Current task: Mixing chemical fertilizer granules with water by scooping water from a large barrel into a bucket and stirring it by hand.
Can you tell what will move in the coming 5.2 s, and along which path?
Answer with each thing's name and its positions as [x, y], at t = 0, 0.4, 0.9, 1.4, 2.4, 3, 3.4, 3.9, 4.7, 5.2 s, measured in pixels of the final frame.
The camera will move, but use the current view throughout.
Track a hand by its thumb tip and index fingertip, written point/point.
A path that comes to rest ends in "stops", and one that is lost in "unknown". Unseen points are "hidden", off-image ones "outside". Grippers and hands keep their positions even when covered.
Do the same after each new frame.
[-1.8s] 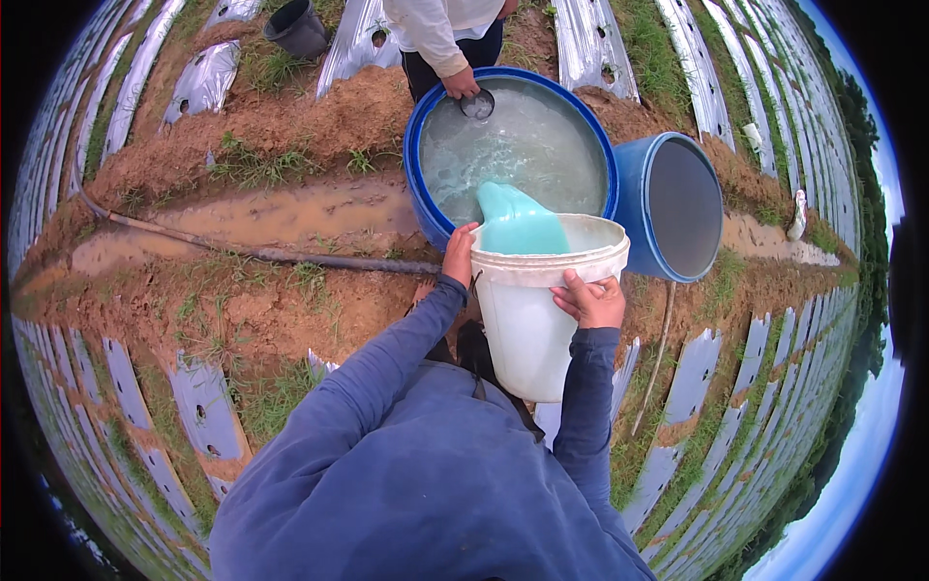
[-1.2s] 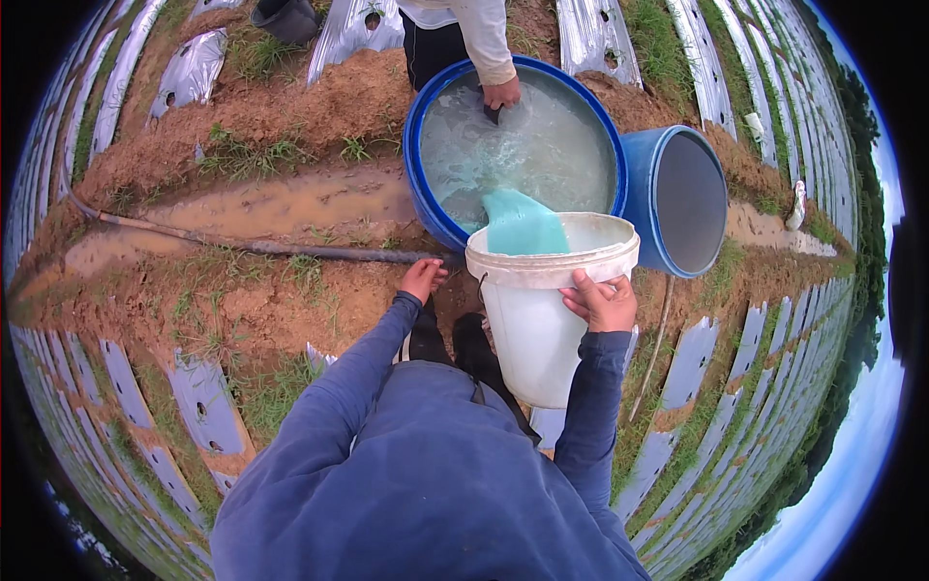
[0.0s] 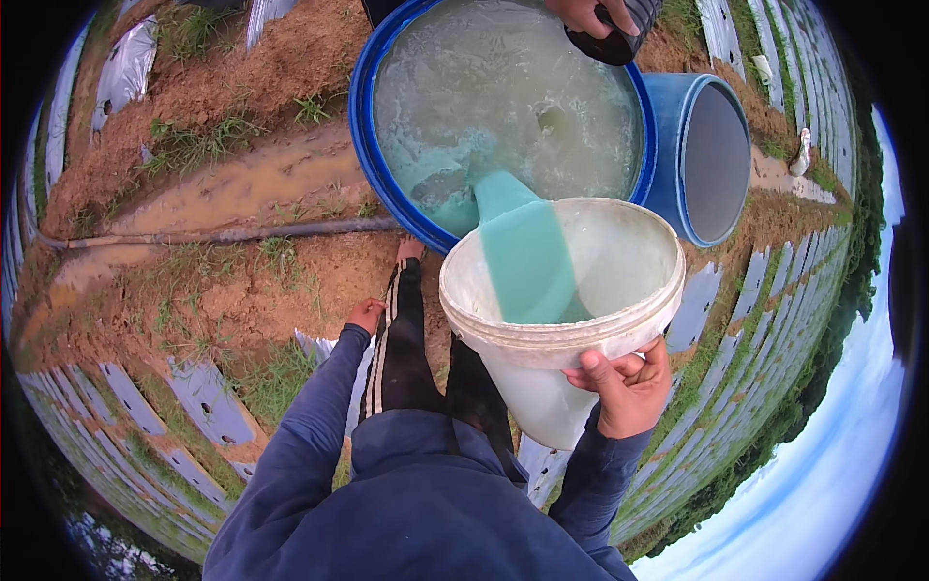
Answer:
white plastic bucket: [560, 312] [547, 315] [559, 345] [576, 366] [584, 379] [587, 392] [588, 395] [583, 395] [587, 394] [590, 393]
left hand: [380, 304]/[384, 305] [351, 314]/[352, 317] [373, 298]/[373, 301] [355, 297]/[357, 299] [353, 287]/[352, 286] [360, 286]/[359, 284] [358, 293]/[355, 293] [358, 291]/[356, 290] [360, 293]/[359, 291] [363, 297]/[360, 292]
right hand: [588, 353]/[620, 324] [575, 341]/[606, 318] [573, 401]/[600, 379] [605, 412]/[613, 396] [641, 361]/[639, 353] [639, 369]/[637, 367] [639, 367]/[637, 363] [639, 364]/[637, 363] [638, 380]/[635, 372] [631, 383]/[629, 375]

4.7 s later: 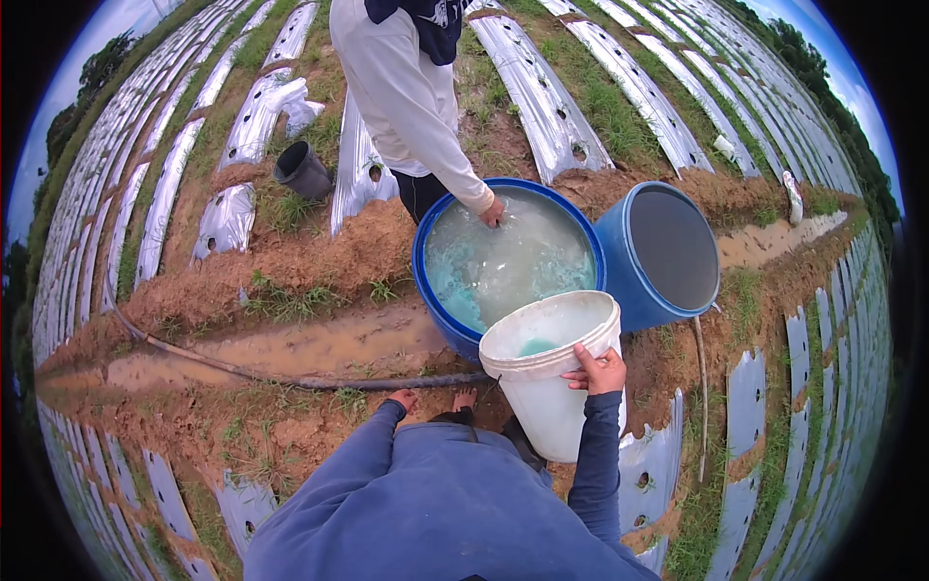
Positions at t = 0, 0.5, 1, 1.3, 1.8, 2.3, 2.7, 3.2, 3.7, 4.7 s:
white plastic bucket: [555, 372] [557, 371] [554, 375] [554, 375] [559, 380] [559, 355] [548, 326] [520, 334] [516, 347] [525, 356]
left hand: [418, 396]/[417, 397] [421, 398]/[418, 397] [423, 396]/[421, 399] [427, 397]/[422, 400] [481, 342]/[479, 340] [486, 359]/[496, 348] [455, 345]/[461, 316] [445, 344]/[436, 313] [542, 376]/[543, 358] [506, 359]/[500, 323]
right hand: [580, 346]/[587, 353] [577, 351]/[585, 358] [578, 351]/[584, 357] [577, 352]/[584, 359] [573, 366]/[586, 373] [585, 382]/[599, 381] [605, 381]/[616, 371] [570, 389]/[572, 378] [561, 405]/[567, 390] [555, 416]/[561, 396]

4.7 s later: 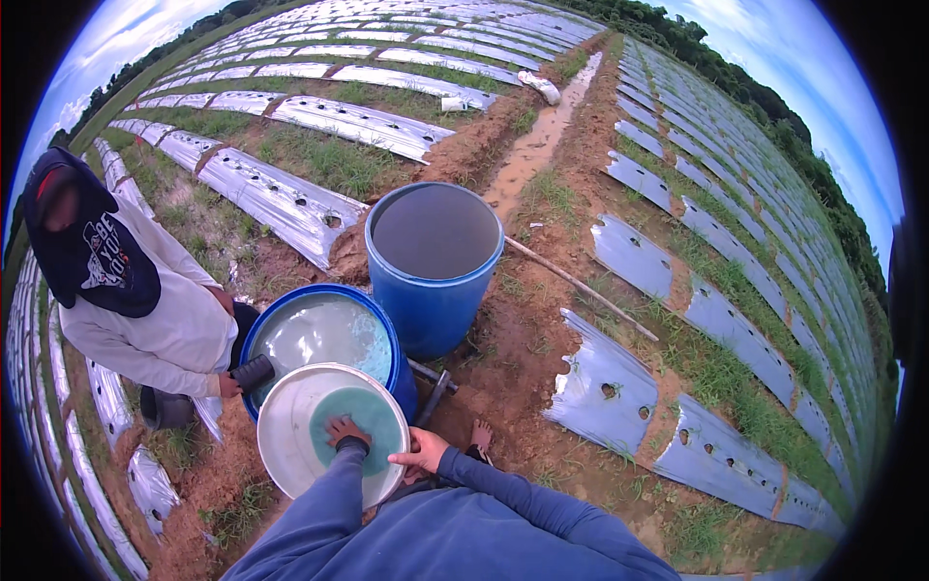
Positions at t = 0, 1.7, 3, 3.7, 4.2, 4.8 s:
white plastic bucket: [334, 434] [325, 423] [324, 423] stops
left hand: [369, 433]/[342, 412] [365, 408]/[345, 422] [385, 423]/[368, 405] [387, 414]/[370, 424] [365, 433]/[357, 431] [397, 412]/[385, 406]
right hand: [393, 455]/[395, 436] [387, 436]/[387, 421] [375, 403]/[386, 385] [374, 403]/[381, 384] stops

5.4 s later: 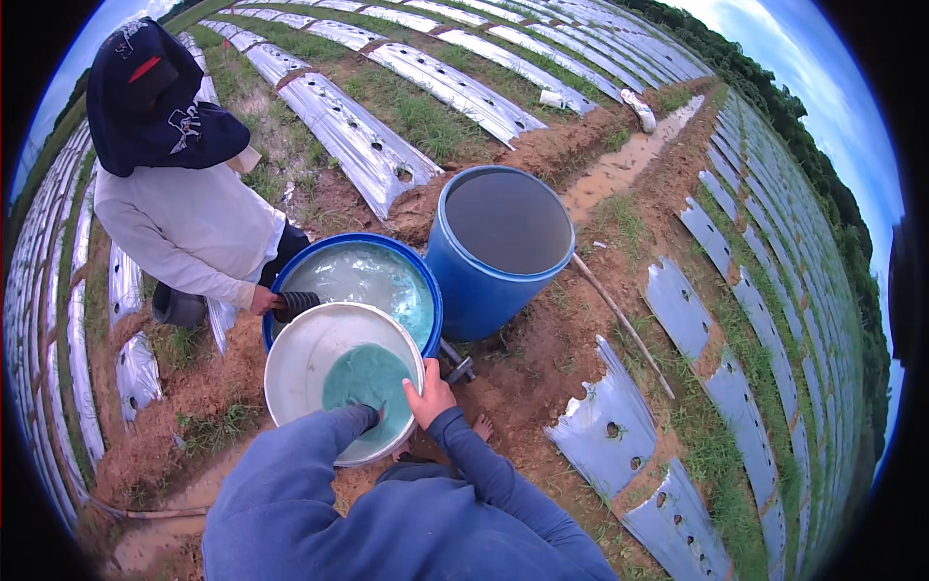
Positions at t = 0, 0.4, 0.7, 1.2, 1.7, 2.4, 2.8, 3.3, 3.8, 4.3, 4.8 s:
left hand: [377, 413]/[367, 397] [419, 389]/[407, 376] [358, 405]/[348, 381] [411, 386]/[403, 384] [351, 421]/[353, 417] [395, 417]/[389, 412] [361, 367]/[355, 367] [389, 375]/[390, 377] [398, 413]/[393, 411] [350, 397]/[344, 394] [369, 361]/[367, 354]

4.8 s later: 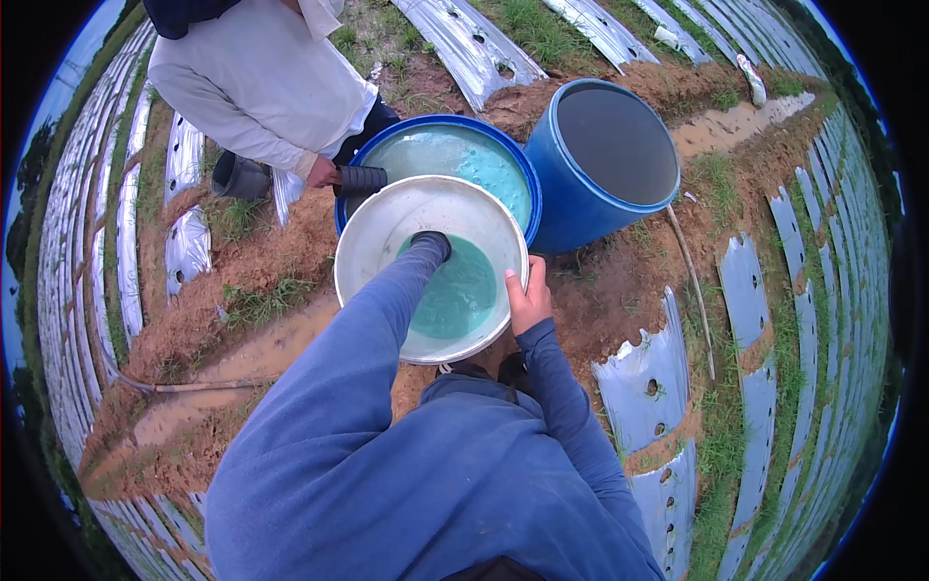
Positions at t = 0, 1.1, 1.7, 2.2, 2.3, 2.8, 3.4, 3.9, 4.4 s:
left hand: [444, 249]/[443, 242] [462, 309]/[454, 302] [442, 303]/[425, 277] [451, 256]/[440, 246] [433, 263]/[422, 254] [445, 249]/[439, 240] [473, 260]/[468, 256] [470, 284]/[464, 290] [472, 307]/[466, 308]

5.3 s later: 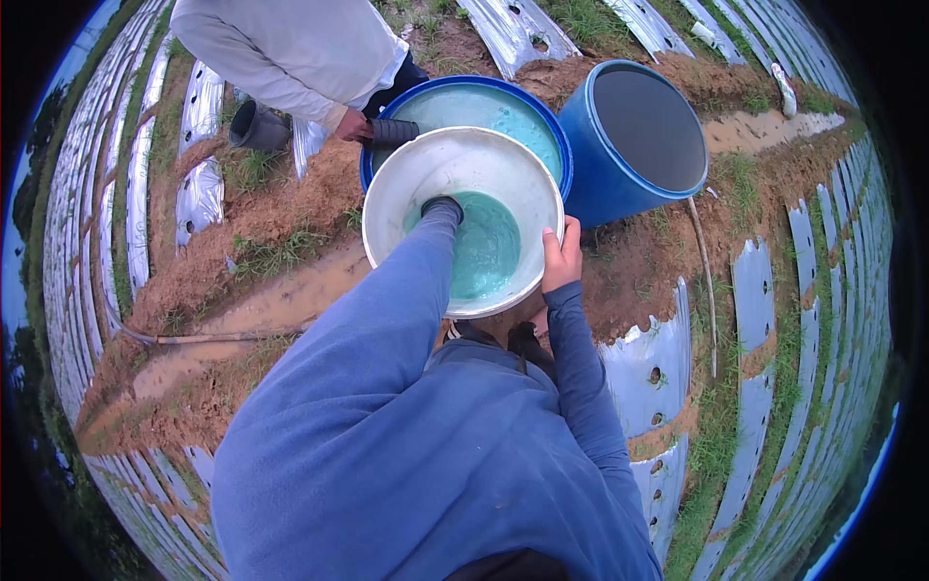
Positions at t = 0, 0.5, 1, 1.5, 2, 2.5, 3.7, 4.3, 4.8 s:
white plastic bucket: [463, 222] [461, 232] [463, 232] [454, 225] [490, 236] [596, 201] [588, 129] [603, 122] [601, 123]
left hand: [469, 211]/[455, 203] [499, 235]/[492, 225] [491, 232]/[486, 224] [476, 241]/[468, 238] [404, 170]/[415, 161] [376, 299]/[378, 295] [533, 195]/[548, 194] [558, 205]/[559, 190] [557, 213]/[553, 185]
right hand: [550, 231]/[558, 221] [549, 239]/[557, 228] [549, 240]/[557, 231] [537, 238]/[537, 244] [567, 227]/[579, 221] [659, 180]/[684, 180] [631, 111]/[661, 109] [638, 107]/[673, 105] [633, 113]/[667, 111]

